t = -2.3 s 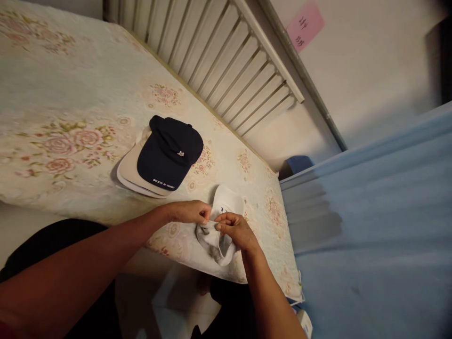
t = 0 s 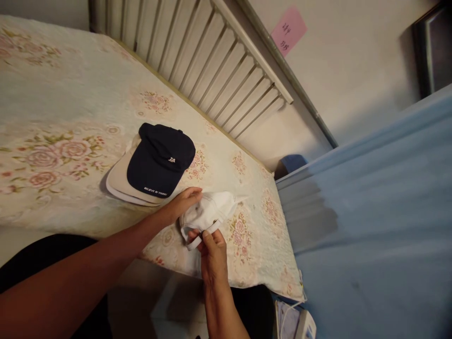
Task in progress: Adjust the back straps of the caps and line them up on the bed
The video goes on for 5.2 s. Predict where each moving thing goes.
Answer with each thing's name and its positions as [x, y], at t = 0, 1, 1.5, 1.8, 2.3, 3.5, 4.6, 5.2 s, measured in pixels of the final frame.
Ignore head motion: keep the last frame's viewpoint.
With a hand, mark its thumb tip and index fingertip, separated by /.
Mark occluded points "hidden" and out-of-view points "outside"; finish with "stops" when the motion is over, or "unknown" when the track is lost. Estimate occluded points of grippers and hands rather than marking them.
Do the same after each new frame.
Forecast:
white baseball cap: [207, 214] [206, 216] [210, 217] [211, 217] [221, 214] [221, 218] [218, 225] [220, 226]
left hand: [203, 194]/[203, 191] [179, 211]/[176, 202] [175, 221]/[173, 220] [181, 226]/[178, 230] [206, 236]/[205, 234] [207, 249]/[205, 251] [206, 251]/[199, 250] [210, 249]/[201, 256]
right hand: [204, 230]/[203, 223] [202, 241]/[199, 234] [204, 242]/[200, 238] [205, 240]/[200, 238] [207, 242]/[204, 245] [218, 235]/[214, 232] [215, 246]/[211, 235] [213, 243]/[212, 235]

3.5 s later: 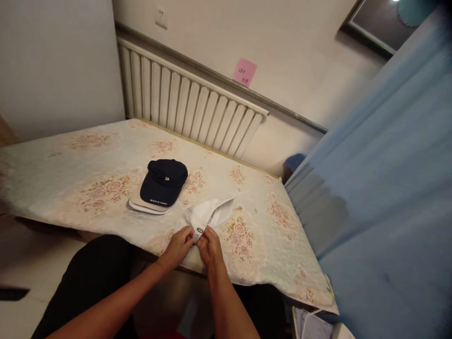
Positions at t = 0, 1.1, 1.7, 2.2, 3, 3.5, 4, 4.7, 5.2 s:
left hand: [195, 239]/[193, 241] [192, 239]/[188, 239] [192, 235]/[188, 241] [192, 240]/[186, 245] [191, 244]/[186, 244] [192, 248]/[186, 245] [192, 241]/[185, 244] [191, 239]/[185, 244] [190, 248]/[190, 231]
right hand: [203, 228]/[201, 227] [197, 234]/[197, 228] [197, 233]/[198, 228] [194, 237]/[194, 231] [193, 240]/[194, 233] [193, 239]/[194, 233] [195, 241]/[193, 234] [197, 237]/[195, 242] [193, 231]/[193, 236]

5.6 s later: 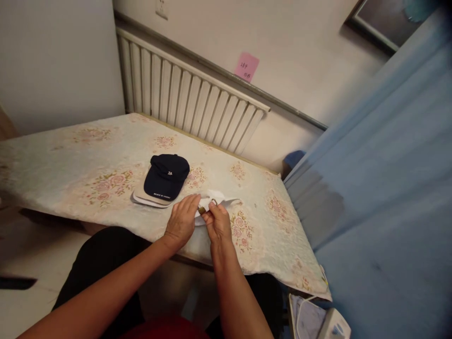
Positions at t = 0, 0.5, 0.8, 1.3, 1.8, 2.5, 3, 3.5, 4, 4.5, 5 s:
white baseball cap: [213, 202] [210, 201] [212, 203] [219, 197] [221, 199] [230, 200] [244, 203] [246, 202] [242, 201] [240, 205] [236, 205]
left hand: [193, 211]/[201, 196] [210, 229]/[213, 225] [215, 211]/[216, 203] [200, 185]/[210, 183] [206, 193]/[212, 188] [207, 191]/[219, 187] [226, 198]/[234, 193] [228, 199]/[234, 196] [225, 198]/[231, 195] [222, 201]/[228, 198] [219, 202]/[226, 198]
right hand: [210, 201]/[211, 202] [226, 199]/[230, 200] [224, 202]/[227, 202] [226, 207]/[228, 199] [233, 206]/[229, 195] [250, 213]/[249, 202] [264, 216]/[261, 205] [266, 214]/[262, 204] [263, 211]/[258, 202] [259, 216]/[255, 205] [254, 214]/[250, 202]

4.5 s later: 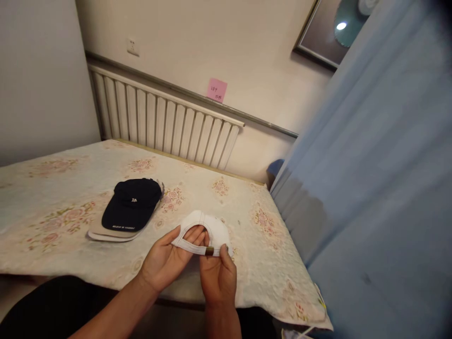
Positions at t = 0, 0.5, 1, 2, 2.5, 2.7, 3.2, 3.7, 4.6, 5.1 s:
white baseball cap: [203, 231] [198, 232] [196, 235] [198, 234] [198, 235] [197, 234] [195, 231] [192, 229] [198, 234] [196, 233]
left hand: [183, 230]/[194, 223] [178, 231]/[192, 224] [175, 233]/[188, 223] [177, 234]/[190, 224] [176, 234]/[190, 226] [176, 235]/[190, 227] [171, 231]/[186, 222] [165, 225]/[180, 216] [173, 232]/[187, 221] [167, 229]/[182, 219]
right hand: [223, 242]/[220, 229] [214, 242]/[212, 226] [216, 242]/[212, 230] [212, 247]/[213, 229] [215, 243]/[214, 231] [210, 247]/[212, 231] [218, 242]/[215, 232] [220, 241]/[216, 231] [210, 245]/[205, 234] [218, 244]/[210, 237]

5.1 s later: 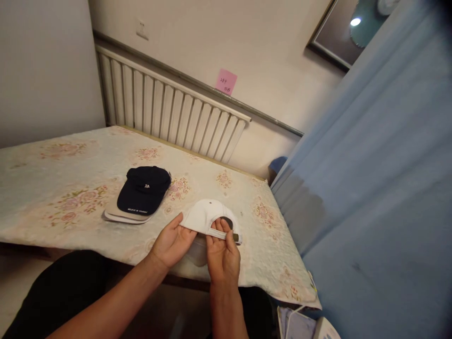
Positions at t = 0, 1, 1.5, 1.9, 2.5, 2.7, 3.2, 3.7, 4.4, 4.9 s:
white baseball cap: [210, 218] [202, 221] [202, 223] [201, 225] [203, 225] [205, 229] [205, 229] [207, 227] [207, 230] [208, 231]
left hand: [183, 212]/[195, 205] [185, 217]/[192, 207] [182, 215]/[189, 207] [190, 222]/[194, 211] [187, 224]/[186, 205] [196, 228]/[199, 211] [183, 218]/[192, 206] [167, 211]/[189, 204] [172, 216]/[192, 208] [177, 217]/[196, 213]
right hand: [231, 227]/[224, 221] [228, 229]/[227, 218] [223, 229]/[227, 217] [218, 233]/[225, 220] [224, 234]/[229, 221] [215, 235]/[221, 221] [215, 234]/[220, 220] [221, 235]/[226, 221] [221, 235]/[220, 224] [224, 237]/[219, 227]

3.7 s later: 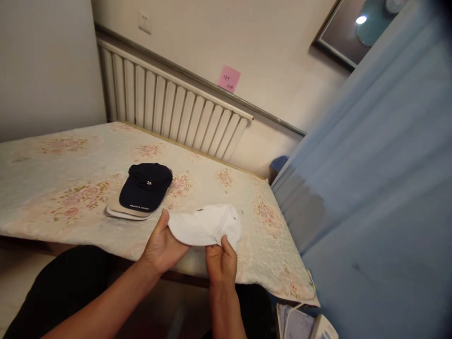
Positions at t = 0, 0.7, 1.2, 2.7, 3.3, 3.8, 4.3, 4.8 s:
white baseball cap: [209, 225] [210, 228] [210, 229] [201, 218] [199, 218] [194, 217] [193, 220] [191, 222]
left hand: [170, 208]/[192, 201] [175, 213]/[195, 206] [180, 215]/[198, 210] [181, 216]/[192, 207] [192, 225]/[199, 213] [188, 217]/[195, 209] [186, 217]/[194, 211] [184, 217]/[191, 210]
right hand: [224, 233]/[227, 219] [223, 233]/[222, 222] [226, 235]/[221, 225] [204, 247]/[197, 231] [212, 245]/[202, 228] [217, 244]/[207, 229] [215, 248]/[208, 234] [213, 251]/[207, 238]

